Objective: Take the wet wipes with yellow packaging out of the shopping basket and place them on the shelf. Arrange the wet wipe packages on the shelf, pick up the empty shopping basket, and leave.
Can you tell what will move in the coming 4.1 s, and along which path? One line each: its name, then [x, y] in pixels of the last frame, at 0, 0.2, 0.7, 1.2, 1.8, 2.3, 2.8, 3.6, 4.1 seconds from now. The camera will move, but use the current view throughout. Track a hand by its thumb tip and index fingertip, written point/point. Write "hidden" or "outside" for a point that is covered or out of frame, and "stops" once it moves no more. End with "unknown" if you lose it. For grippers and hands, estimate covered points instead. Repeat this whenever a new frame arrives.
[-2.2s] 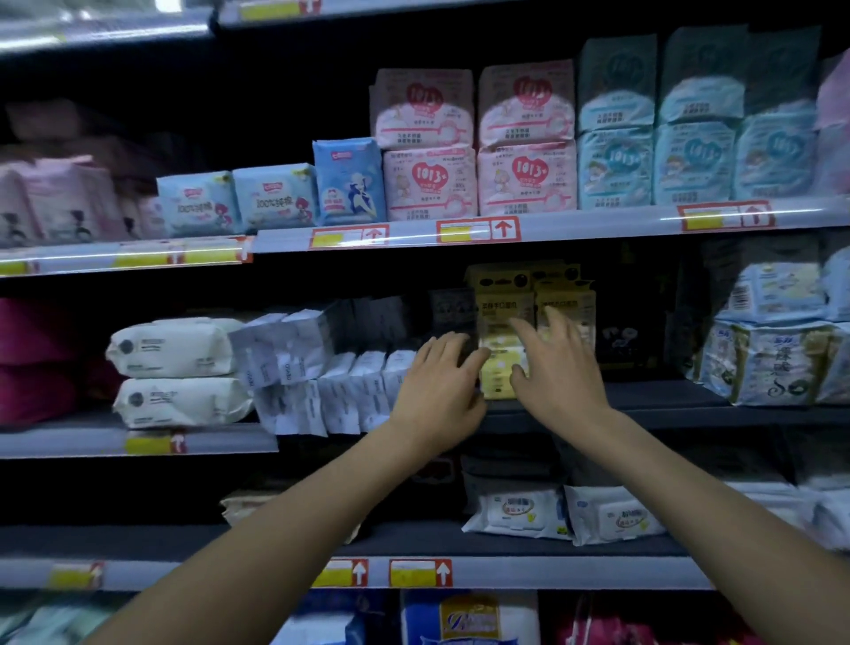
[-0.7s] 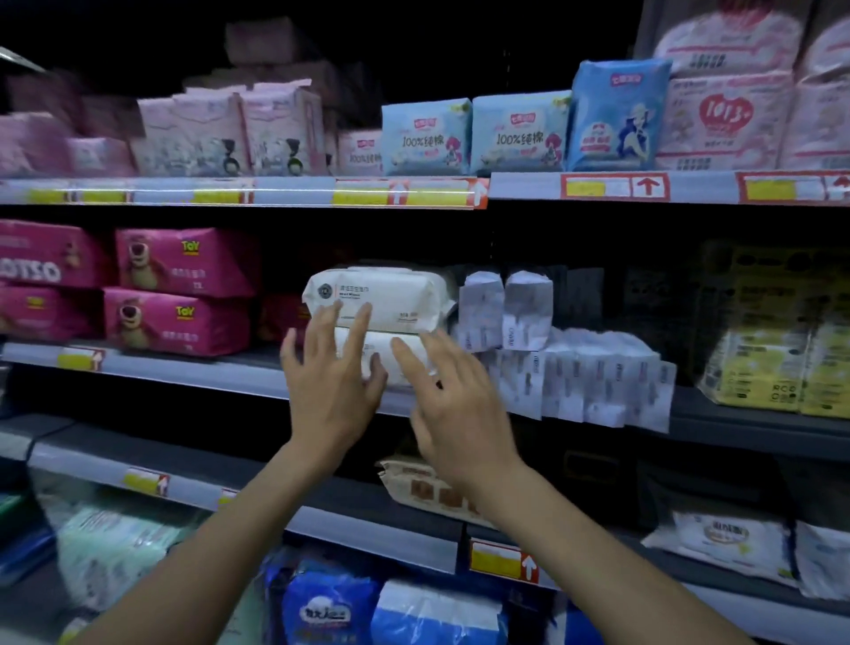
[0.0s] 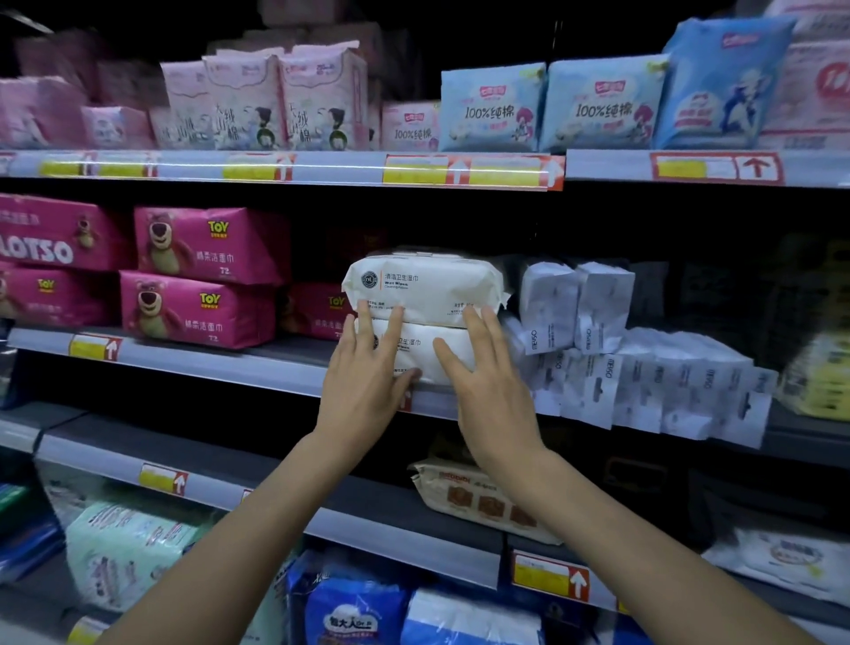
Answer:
left hand: [416, 368]/[393, 304] [413, 367]/[392, 300] [389, 371]/[402, 300] [430, 377]/[417, 318] [591, 423]/[617, 344] [599, 423]/[615, 342] [700, 463]/[652, 385] outside outside
right hand: [485, 408]/[451, 346] [487, 418]/[455, 354] [472, 393]/[457, 331] [499, 397]/[457, 348] [702, 459]/[681, 371] [707, 445]/[679, 370] [819, 485]/[827, 409] outside outside

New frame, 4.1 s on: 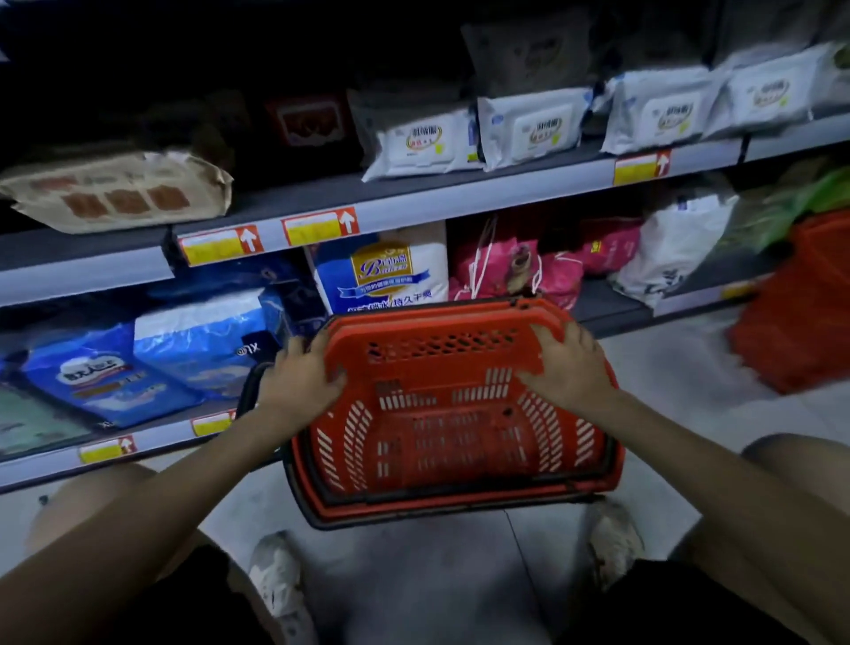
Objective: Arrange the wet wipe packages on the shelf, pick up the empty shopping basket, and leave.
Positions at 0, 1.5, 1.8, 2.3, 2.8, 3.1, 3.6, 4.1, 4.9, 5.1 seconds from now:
red plastic shopping basket: [452, 412] [444, 349] [362, 219] hidden hidden hidden hidden hidden hidden hidden
left hand: [352, 368]/[330, 327] [260, 376]/[261, 373] [103, 327]/[110, 345] unknown
right hand: [513, 370]/[536, 321] [588, 351]/[596, 379] [571, 231]/[579, 276] [172, 200]/[147, 199] unknown

